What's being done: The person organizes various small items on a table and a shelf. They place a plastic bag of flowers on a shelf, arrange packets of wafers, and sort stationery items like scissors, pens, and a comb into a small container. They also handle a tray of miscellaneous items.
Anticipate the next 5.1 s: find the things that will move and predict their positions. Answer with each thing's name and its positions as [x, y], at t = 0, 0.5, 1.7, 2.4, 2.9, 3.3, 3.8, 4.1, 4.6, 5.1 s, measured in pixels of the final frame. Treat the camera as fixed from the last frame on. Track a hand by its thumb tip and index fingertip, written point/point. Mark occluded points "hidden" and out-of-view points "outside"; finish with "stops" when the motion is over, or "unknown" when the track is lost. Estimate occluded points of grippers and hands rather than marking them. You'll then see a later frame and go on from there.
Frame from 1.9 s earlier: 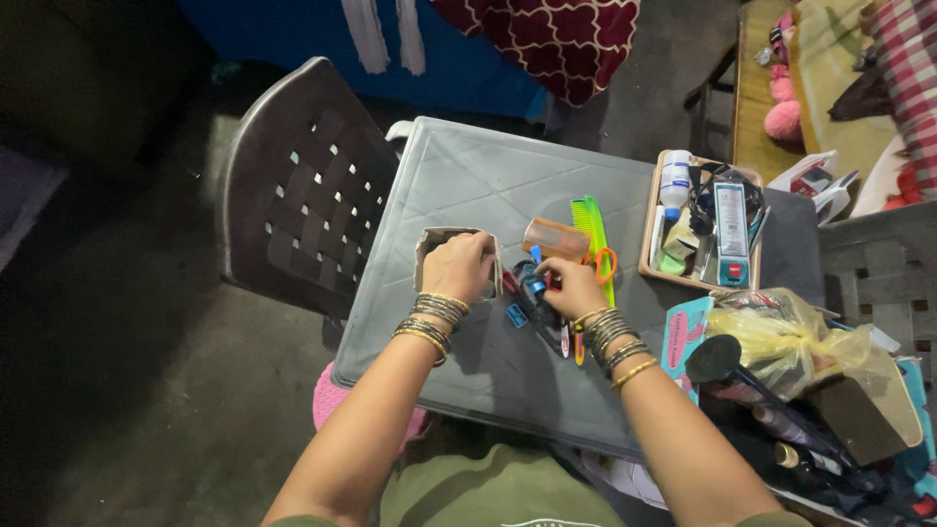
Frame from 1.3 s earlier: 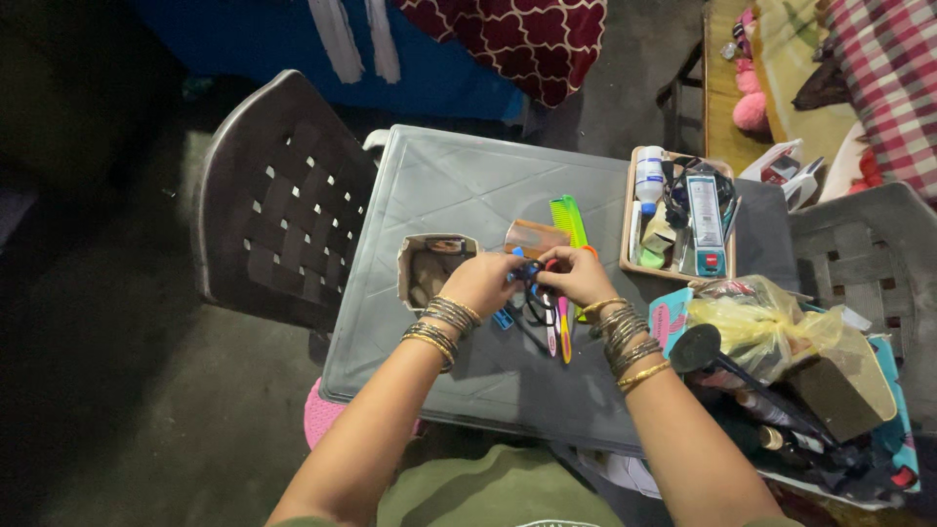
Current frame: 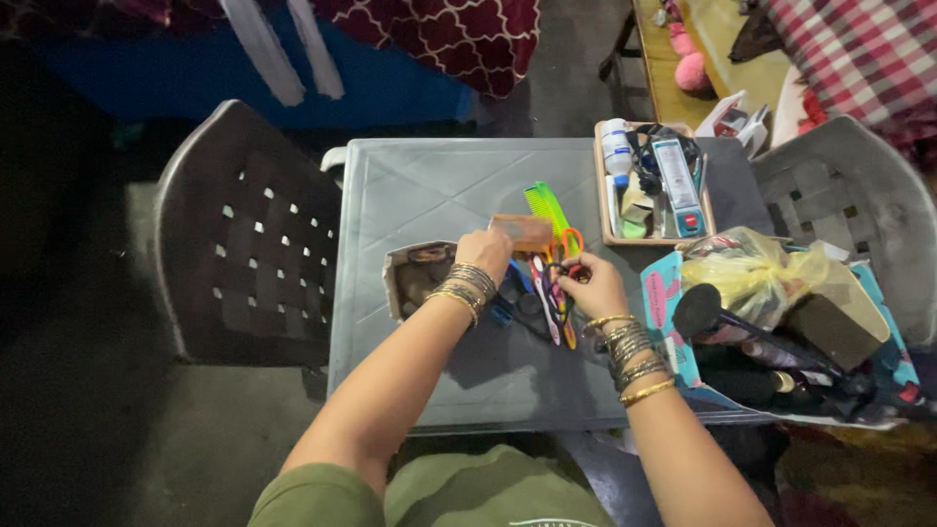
small cardboard holder: [420, 280] [420, 280] [434, 275] [435, 297] [440, 292] [443, 291] [439, 291] [441, 285] [441, 285] [429, 299]
bundle of black and red hair ties: [565, 281] [578, 291] [491, 262] [423, 304] [438, 293] [437, 298] [425, 310] [423, 308] [411, 314] [413, 311]
left hand: [498, 248]/[497, 252] [509, 256]/[509, 243] [415, 270]/[415, 262] [387, 296]/[396, 289] [413, 300]/[422, 276] [420, 315]/[420, 284] [396, 296]/[402, 287] [419, 305]/[382, 300] [410, 311]/[399, 306] [421, 311]/[414, 307]
right hand: [559, 280]/[566, 270] [572, 289]/[573, 284] [494, 250]/[487, 233] [430, 280]/[420, 262] [454, 274]/[438, 263] [452, 278]/[440, 261] [443, 297]/[431, 288] [432, 291]/[432, 278] [430, 310]/[425, 302] [497, 263]/[489, 259]

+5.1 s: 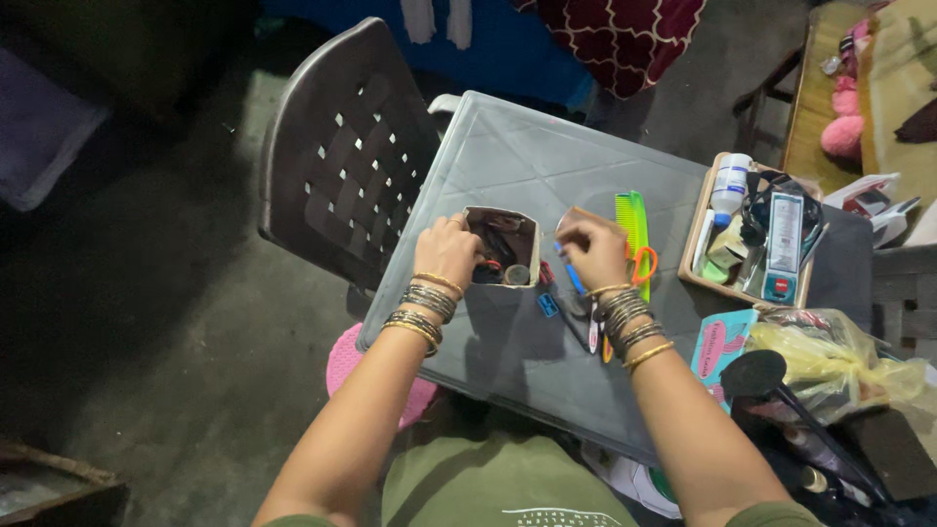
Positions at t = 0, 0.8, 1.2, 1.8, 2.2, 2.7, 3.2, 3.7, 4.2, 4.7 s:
small cardboard holder: [499, 249] [506, 246] [506, 246] [506, 246] [506, 246] [506, 246] [506, 246] [514, 260] [517, 258] [518, 266]
small blue rectangular sharpener: [546, 305] [535, 324] [528, 335] [511, 272] [518, 274] [525, 283] stops
small dark red clip: [545, 272] [560, 245] [513, 262] hidden hidden hidden hidden hidden hidden hidden
thin metal tool: [571, 324] [571, 324] [571, 324] [571, 324] [547, 296] [545, 278] [535, 210] [521, 228] [529, 228] [533, 234]
small round clear lid: [583, 300] [583, 300] [583, 300] [583, 300] hidden hidden hidden [572, 295] [561, 257] hidden
left hand: [482, 260]/[477, 254] [543, 310]/[543, 301] [534, 351]/[524, 330] [496, 268]/[519, 263] [514, 267]/[511, 262] [501, 275]/[509, 267] [520, 226]/[525, 210] [524, 228]/[512, 222] [530, 230]/[520, 224] [530, 235]/[521, 229]
right hand: [566, 244]/[559, 238] [558, 251]/[554, 233] [519, 275]/[508, 254] [582, 251]/[567, 236] [554, 305]/[557, 292] [548, 301]/[559, 296] [535, 215]/[540, 207] [567, 285]/[566, 273] [553, 266]/[559, 244] [532, 272]/[522, 260]

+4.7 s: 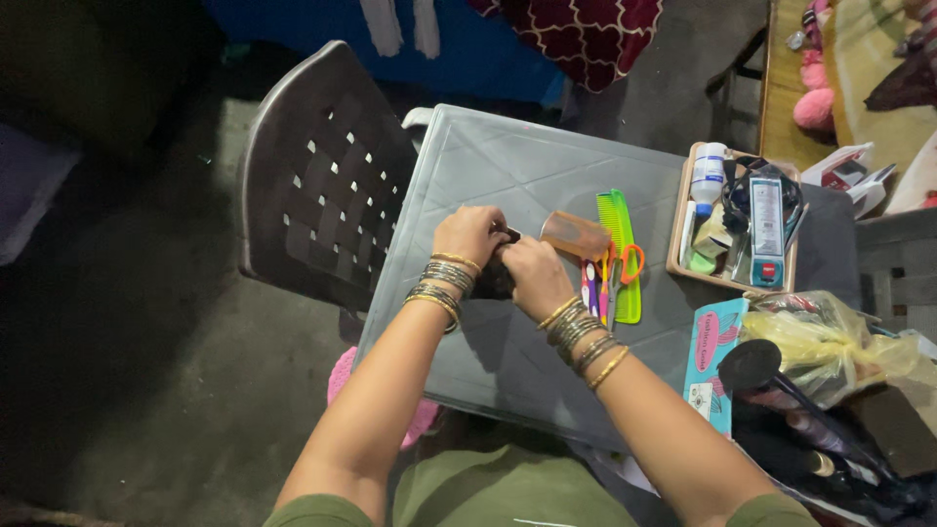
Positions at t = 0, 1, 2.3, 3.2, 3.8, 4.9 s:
small cardboard holder: [490, 266] [500, 262] [479, 264] stops
orange-handled scissors: [625, 263] [625, 263] [625, 263] [625, 263] [593, 252] [618, 212]
small orange-brown fine-tooth comb: [575, 236] [576, 223] [472, 222] [474, 223] [474, 224] [452, 227]
left hand: [507, 234]/[499, 229] [504, 225]/[496, 217] [449, 226]/[462, 205] [460, 219]/[461, 204] [472, 232]/[468, 200] [446, 221]/[440, 219]
right hand: [513, 271]/[501, 260] [582, 236]/[587, 220] [485, 222]/[477, 209] [477, 222]/[465, 204] [590, 259]/[597, 254] [595, 223]/[627, 196]

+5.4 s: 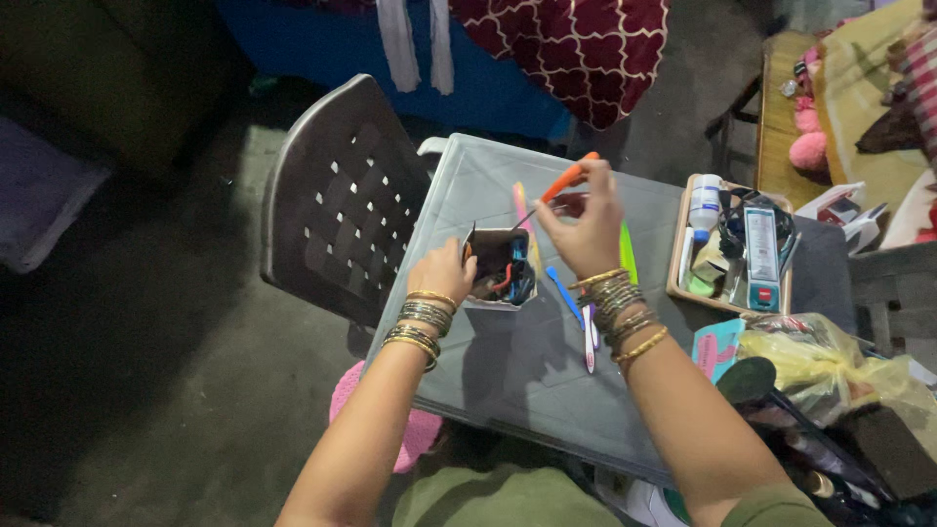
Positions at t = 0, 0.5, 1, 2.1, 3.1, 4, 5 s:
small cardboard holder: [499, 269] [491, 288] [496, 277] [498, 272] [491, 271] [490, 283] [491, 284]
orange-handled scissors: [568, 179] [477, 217] [458, 210] stops
yellow and pink toothbrush: [523, 209] [509, 212] [499, 215] [521, 203] [478, 245] [478, 245] hidden
thin blue plastic applicator: [564, 294] [564, 294] [564, 294] [564, 294] [552, 279] [509, 242] [494, 231]
left hand: [473, 259]/[454, 255] [479, 268]/[445, 223] [460, 239]/[439, 199] [465, 216]/[443, 185] [461, 219]/[452, 189] [478, 207]/[473, 190] [475, 212]/[474, 182]
right hand: [535, 202]/[570, 173] [476, 242]/[481, 206] [535, 225]/[532, 211] [521, 182]/[534, 165] [554, 287]/[557, 274] [526, 230]/[524, 218] [499, 242]/[498, 232]

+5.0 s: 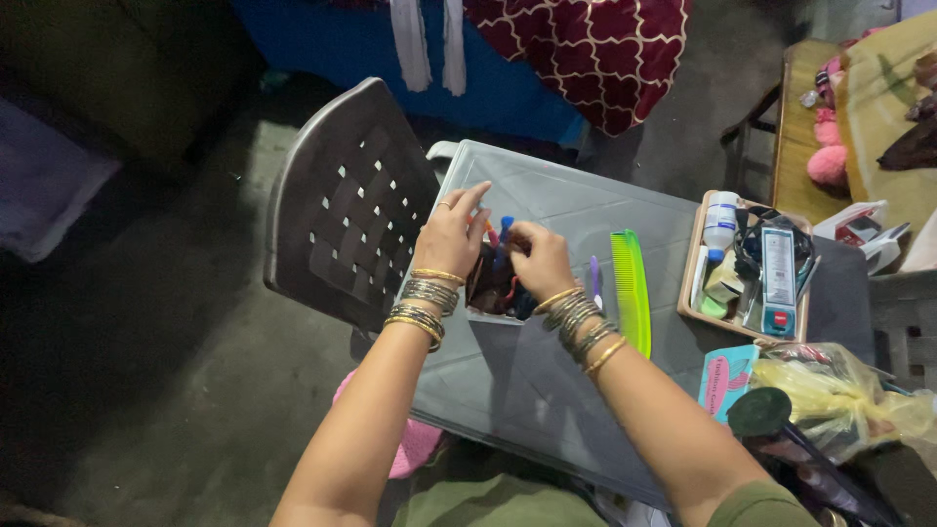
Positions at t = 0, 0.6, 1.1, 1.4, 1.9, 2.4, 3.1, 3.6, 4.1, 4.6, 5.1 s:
large neon green comb: [631, 291] [631, 291] [631, 291] [631, 291] [631, 291] [631, 291] [617, 264] [613, 255] [626, 181] [545, 205] [527, 220]
purple and white-pink toothbrush pair: [596, 285] [592, 302] [589, 313] [599, 214] [512, 217] [489, 222] [513, 239] [499, 243] [487, 246] [482, 234] [489, 251]
thin blue plastic applicator: [505, 231] [485, 240] [485, 240] [485, 240] [485, 240] hidden hidden hidden hidden hidden hidden
left hand: [486, 212]/[487, 182] [483, 213]/[480, 176] [484, 214]/[472, 179] [482, 217]/[466, 181] [478, 219]/[461, 184] [477, 220]/[459, 185] [473, 216]/[456, 179] [539, 229]/[562, 205] [496, 203]/[493, 197] [492, 222]/[489, 200] [493, 229]/[503, 207]
right hand: [509, 243]/[508, 232] [542, 235]/[547, 234] [578, 296]/[585, 289] [584, 222]/[592, 218] [500, 222]/[505, 213] [482, 237]/[490, 220] [592, 226]/[587, 221] [597, 287]/[620, 247] [597, 199]/[609, 189] [537, 219]/[544, 204] [522, 237]/[528, 223]

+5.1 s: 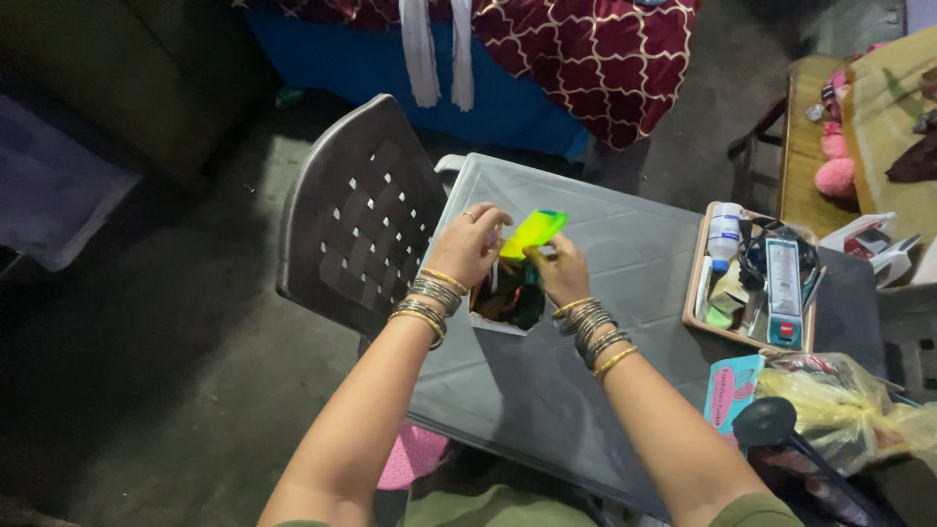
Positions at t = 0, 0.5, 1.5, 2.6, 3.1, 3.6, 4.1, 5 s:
small cardboard holder: [507, 294] [509, 287] [521, 295] outside outside hidden hidden hidden
large neon green comb: [533, 236] [557, 236] [586, 253] outside hidden hidden hidden hidden
orange-handled scissors: [478, 223] [478, 223] [502, 222] outside hidden hidden hidden hidden
small orange-brown fine-tooth comb: hidden hidden [497, 267] outside outside hidden hidden hidden
purple and white-pink toothbrush pair: [495, 263] [490, 237] [519, 242] outside hidden hidden hidden hidden
left hand: [498, 242]/[509, 221] [498, 255]/[446, 193] [485, 291]/[487, 277] outside outside unknown
right hand: [527, 250]/[533, 236] [534, 256]/[539, 231] [553, 272]/[558, 262] outside outside unknown

